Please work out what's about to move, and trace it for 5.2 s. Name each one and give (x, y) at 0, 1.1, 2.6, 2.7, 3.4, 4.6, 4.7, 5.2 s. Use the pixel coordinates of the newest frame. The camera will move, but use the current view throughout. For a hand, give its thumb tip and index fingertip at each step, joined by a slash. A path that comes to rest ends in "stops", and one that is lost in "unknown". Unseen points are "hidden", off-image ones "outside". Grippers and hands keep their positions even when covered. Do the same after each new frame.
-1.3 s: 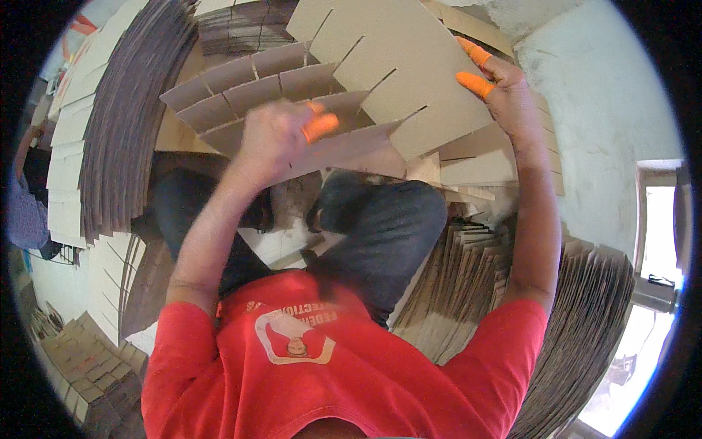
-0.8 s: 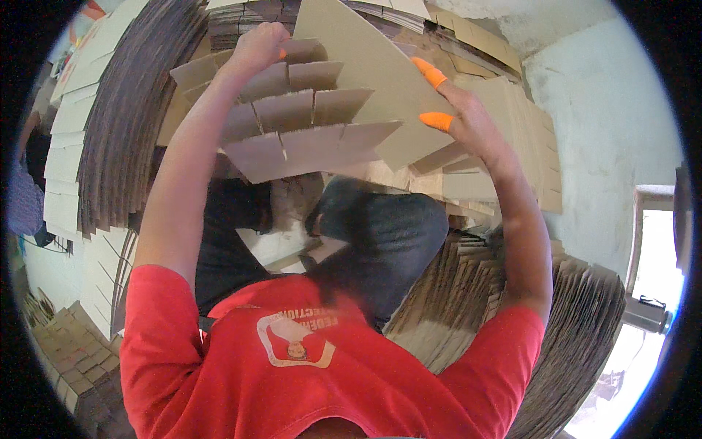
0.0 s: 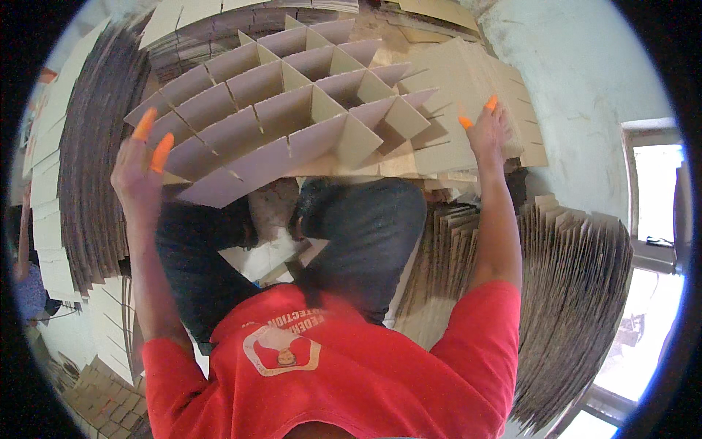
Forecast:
interlocking cardboard divider grid: (287, 108) (238, 122) (259, 106) (261, 102) (278, 110) (215, 145) stops
short slotted cardboard sheet: (455, 104) (283, 73) (244, 112) (245, 107) (265, 124) hidden hidden hidden
short slotted cardboard sheet: hidden (454, 105) (454, 105) (454, 105) (471, 103) (169, 134) (167, 135) (159, 150)
left hand: (166, 135)/(154, 108) (258, 171)/(252, 150) (257, 155)/(255, 147) (257, 156)/(254, 144) (203, 172)/(184, 143) (218, 177)/(215, 167) stops
right hand: (470, 113)/(493, 96) (373, 28)/outside (279, 124)/(276, 106) (284, 116)/(281, 98) (497, 121)/(521, 113) (263, 40)/outside (260, 42)/(239, 0) (243, 67)/(218, 30)

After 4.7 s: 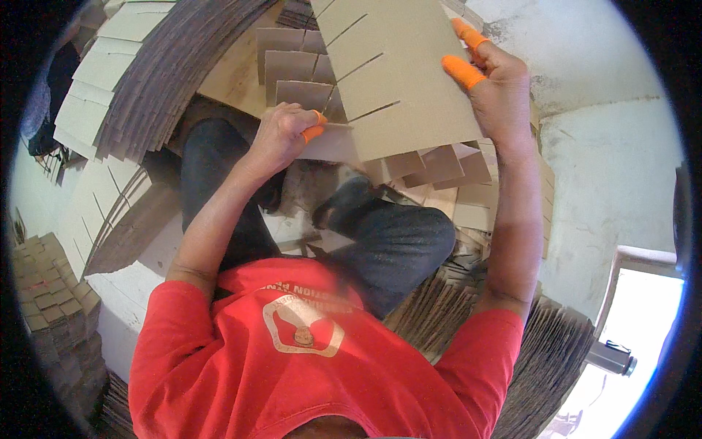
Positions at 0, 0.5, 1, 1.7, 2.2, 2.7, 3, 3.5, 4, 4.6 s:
interlocking cardboard divider grid: (329, 104) (329, 103) (364, 95) (393, 104) (355, 99) outside (150, 17) outside stops
short slotted cardboard sheet: (397, 75) (374, 77) (335, 83) (368, 95) hidden hidden hidden hidden hidden hidden
short slotted cardboard sheet: hidden hidden (510, 180) (510, 180) (510, 180) (510, 180) (510, 180) (505, 179) (527, 154) (542, 160)
left hand: (318, 131)/(322, 121) (319, 130)/(320, 123) (324, 125)/(324, 117) (322, 123)/(340, 71) (323, 78)/(348, 55) (229, 13)/outside (174, 12)/outside (324, 81)/(325, 58) (408, 36)/(413, 12) (415, 18)/(427, 14)
right hand: (446, 64)/(450, 27) (418, 68)/(417, 30) (352, 90)/(363, 82) (399, 53)/(420, 41) (372, 118)/(379, 107) (490, 151)/(505, 127) (503, 196)/(513, 182) (499, 207)/(521, 199) (528, 203)/(533, 212) (510, 202)/(525, 191)

